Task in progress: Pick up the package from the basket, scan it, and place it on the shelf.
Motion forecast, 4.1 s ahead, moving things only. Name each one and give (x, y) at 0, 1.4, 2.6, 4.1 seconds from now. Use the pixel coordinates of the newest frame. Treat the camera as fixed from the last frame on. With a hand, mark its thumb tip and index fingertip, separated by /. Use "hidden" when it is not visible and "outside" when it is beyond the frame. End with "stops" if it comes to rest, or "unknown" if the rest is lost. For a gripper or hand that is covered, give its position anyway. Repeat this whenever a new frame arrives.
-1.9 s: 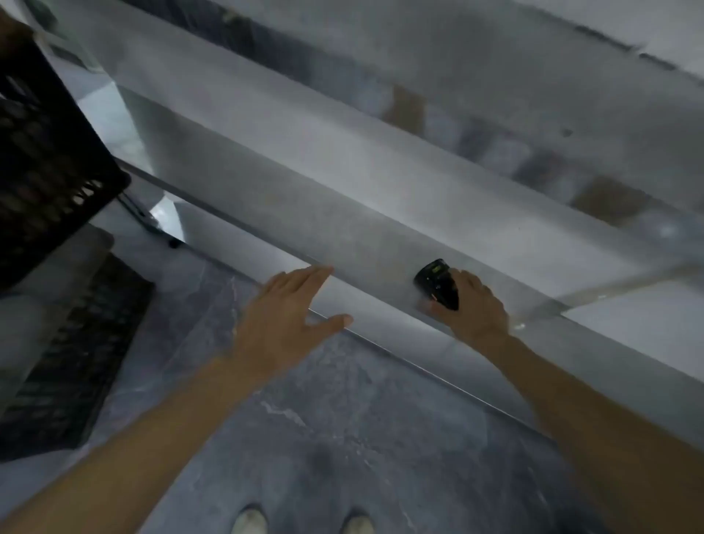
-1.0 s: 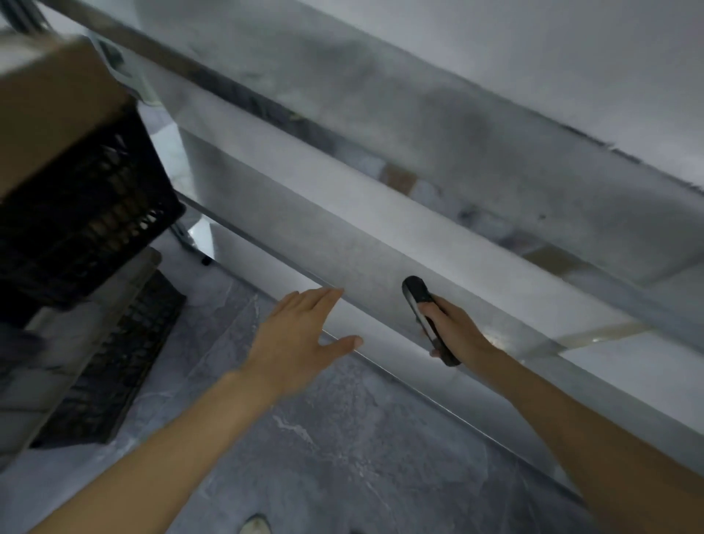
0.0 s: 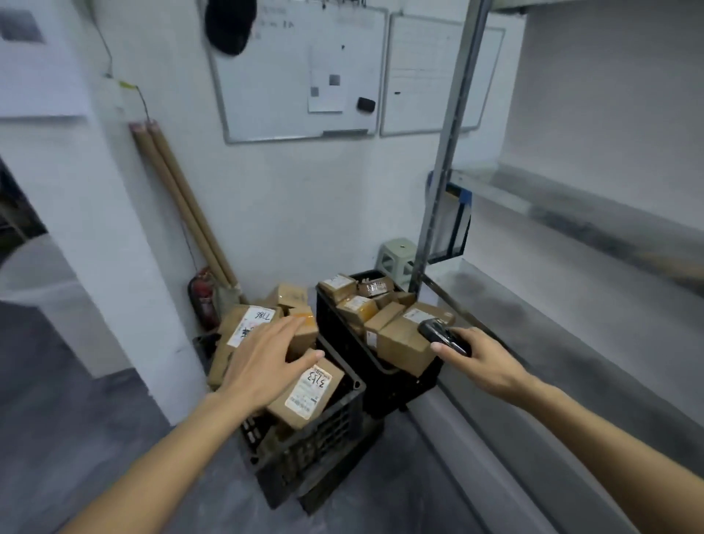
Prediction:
black handheld barcode scanner: (445, 338) (292, 320) (265, 349) outside
printed cardboard box labelled 7786: (236, 339) (236, 339) (252, 346) outside
left hand: (324, 349)/(305, 314) (209, 340)/(196, 334) (218, 358)/(210, 340) outside
right hand: (432, 342)/(444, 349) (273, 334)/(295, 306) (243, 355)/(267, 333) outside

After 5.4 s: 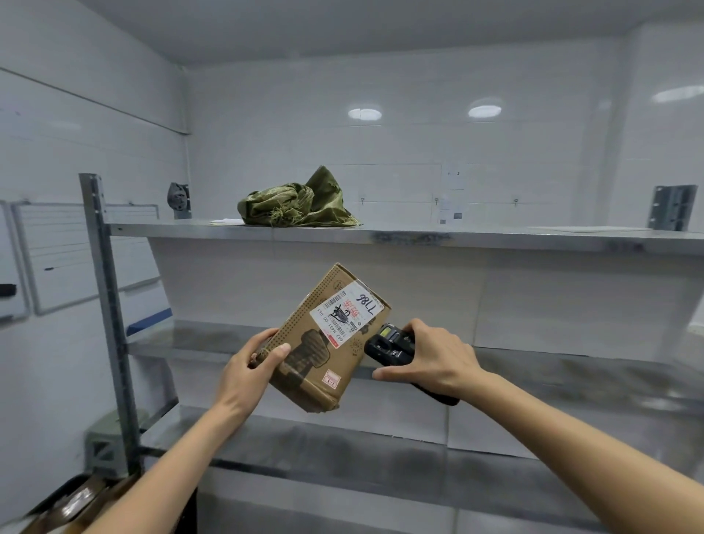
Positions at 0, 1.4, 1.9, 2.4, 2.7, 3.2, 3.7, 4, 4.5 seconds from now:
black handheld barcode scanner: (400, 355) (166, 334) (158, 329) (157, 321) (165, 316) (172, 315) (154, 314) (121, 326) outside
printed cardboard box labelled 7786: (327, 337) (150, 332) (152, 334) (161, 332) (167, 329) (171, 329) (173, 321) stops
left hand: (285, 344)/(282, 330) (111, 332)/(111, 324) (114, 329)/(118, 321) (122, 320)/(127, 316) (130, 314)/(133, 311) (134, 311)/(137, 309) (116, 310)/(114, 300) (73, 329)/(68, 317) outside
right hand: (370, 370)/(401, 335) (149, 347)/(162, 322) (144, 339)/(159, 325) (143, 328)/(160, 320) (153, 323)/(165, 316) (155, 320)/(170, 311) (135, 321)/(155, 313) (101, 337)/(121, 325) outside

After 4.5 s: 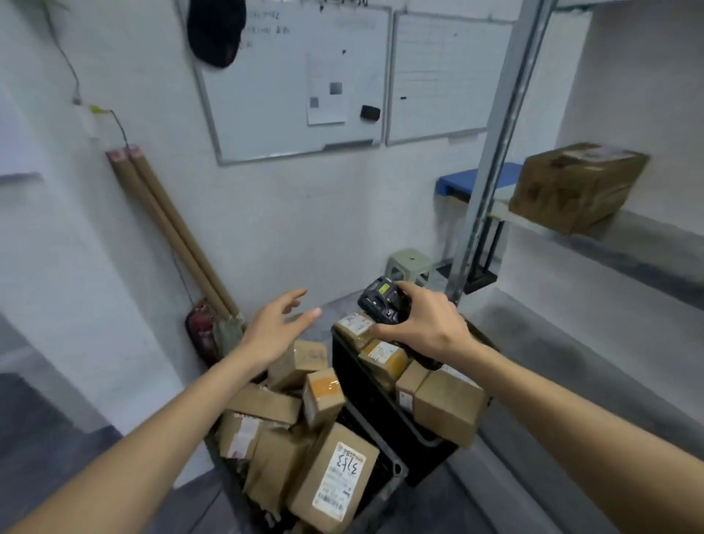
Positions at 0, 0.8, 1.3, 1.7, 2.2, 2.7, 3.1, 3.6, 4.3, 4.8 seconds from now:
black handheld barcode scanner: (391, 308) (343, 463) (339, 461) (345, 460) (352, 412) (408, 350) (451, 357) (592, 452) outside outside
cardboard box labelled 3753: (334, 478) (334, 478) (323, 493) (317, 491) (309, 434) (335, 329) (369, 310) (442, 323) (609, 343) (653, 353)
left hand: (319, 308)/(307, 287) (282, 502)/(267, 483) (299, 523)/(282, 502) (289, 529)/(273, 507) (264, 445)/(254, 431) (281, 334)/(268, 322) (299, 317)/(291, 279) (357, 326)/(349, 287) (629, 322)/(571, 273) outside/(650, 286)
right hand: (368, 329)/(386, 299) (329, 484)/(346, 447) (325, 482)/(341, 451) (330, 481)/(345, 449) (328, 435)/(352, 411) (370, 344)/(398, 323) (398, 345)/(441, 301) (518, 422)/(563, 367) outside outside

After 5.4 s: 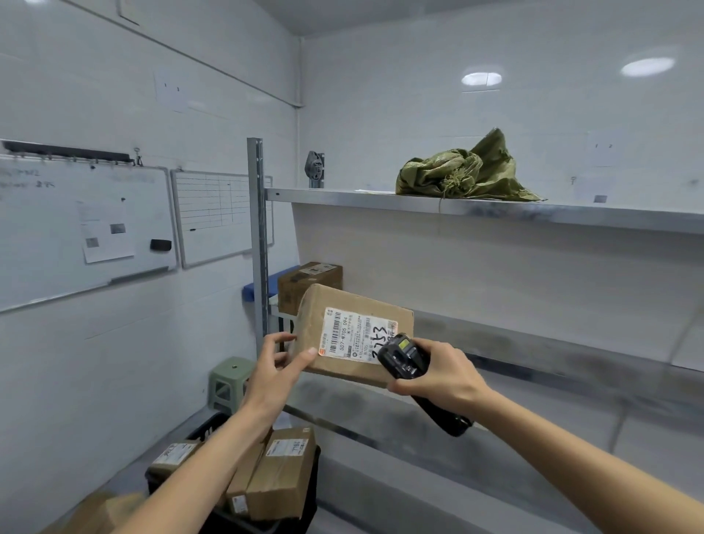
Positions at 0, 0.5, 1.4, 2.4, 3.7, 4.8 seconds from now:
black handheld barcode scanner: (414, 372) (415, 357) (390, 309) (355, 313) (356, 295) (288, 339)
cardboard box labelled 3753: (352, 336) (360, 347) (347, 310) (343, 315) (345, 310) (347, 298)
left hand: (314, 345)/(295, 336) (334, 358)/(307, 312) (340, 307)/(314, 288) (319, 303)/(314, 300) (330, 300)/(322, 292) (231, 351)/(233, 353)
right hand: (389, 386)/(396, 359) (395, 369)/(404, 348) (375, 317)/(383, 301) (342, 319)/(350, 307) (344, 301)/(351, 293) (270, 350)/(278, 330)

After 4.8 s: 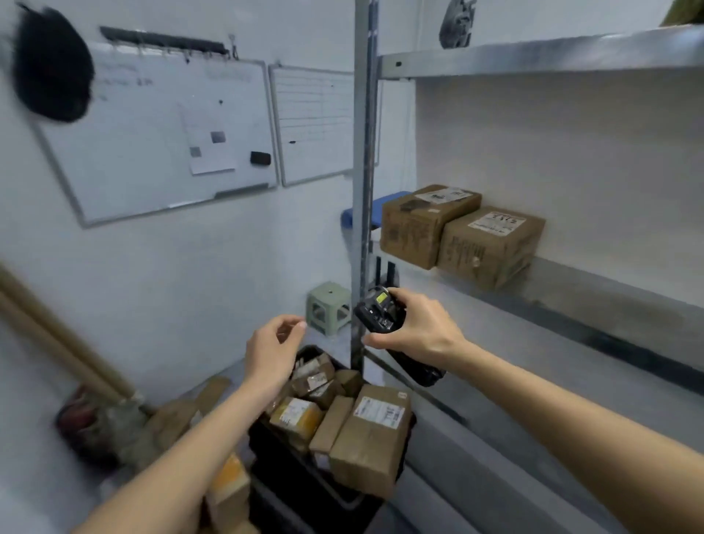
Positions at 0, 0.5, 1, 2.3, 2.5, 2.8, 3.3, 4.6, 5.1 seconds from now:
black handheld barcode scanner: (388, 322) (218, 482) (229, 501) (242, 527) (256, 526) outside (447, 500) outside outside
small cardboard box with orange tape: (228, 492) (228, 492) (228, 492) (234, 511) (243, 498) (291, 456) (349, 388) (423, 355) (447, 367)
left hand: (302, 323)/(305, 326) outside/(118, 532) outside outside/(192, 518) outside/(197, 515) (241, 514)/(242, 477) (332, 474)/(322, 431) (432, 521)/(354, 401) (448, 491)/(401, 421)
right hand: (359, 340)/(372, 303) (190, 520)/(217, 467) (204, 532)/(234, 476) outside/(234, 512) outside/(246, 514) outside/(304, 493) (390, 491)/(397, 440) outside/(532, 478) outside/(589, 493)

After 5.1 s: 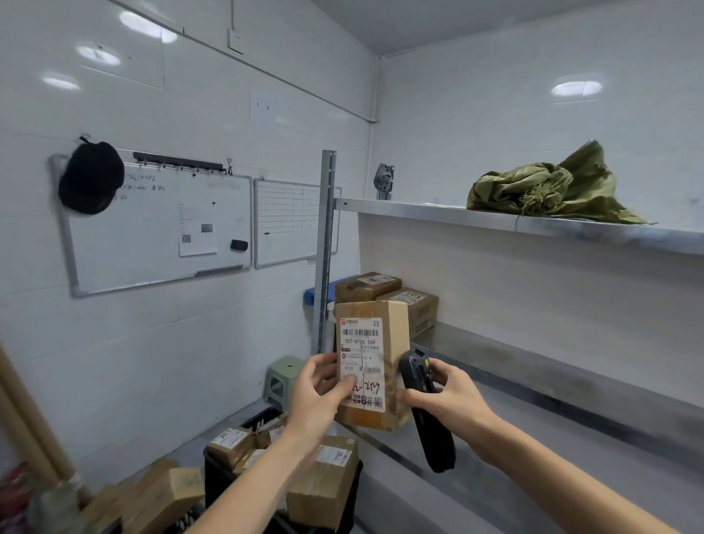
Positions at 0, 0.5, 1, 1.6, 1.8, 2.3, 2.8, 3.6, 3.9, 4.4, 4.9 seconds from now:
black handheld barcode scanner: (427, 407) (429, 409) (445, 409) (452, 420) (457, 418) (469, 415) (472, 406) (488, 389) (475, 372) (478, 370) (473, 364)
small cardboard box with orange tape: (372, 364) (379, 359) (384, 365) (374, 352) (379, 353) (391, 357) (397, 358) (420, 365) (420, 348) (422, 349) (416, 345)
left hand: (354, 376)/(340, 356) (355, 372)/(346, 347) (361, 366)/(356, 354) (371, 359)/(325, 323) (373, 360)/(332, 324) (361, 347)/(343, 326) (360, 351)/(346, 345) (382, 344)/(376, 327) (386, 328)/(375, 312) (390, 327)/(379, 311) (384, 324)/(373, 308)
right hand: (397, 398)/(401, 375) (400, 390)/(406, 373) (414, 391)/(412, 380) (422, 400)/(423, 392) (428, 398)/(426, 383) (437, 393)/(440, 378) (446, 382)/(441, 370) (463, 398)/(464, 374) (477, 395)/(477, 359) (488, 390)/(483, 356) (481, 384)/(477, 346)

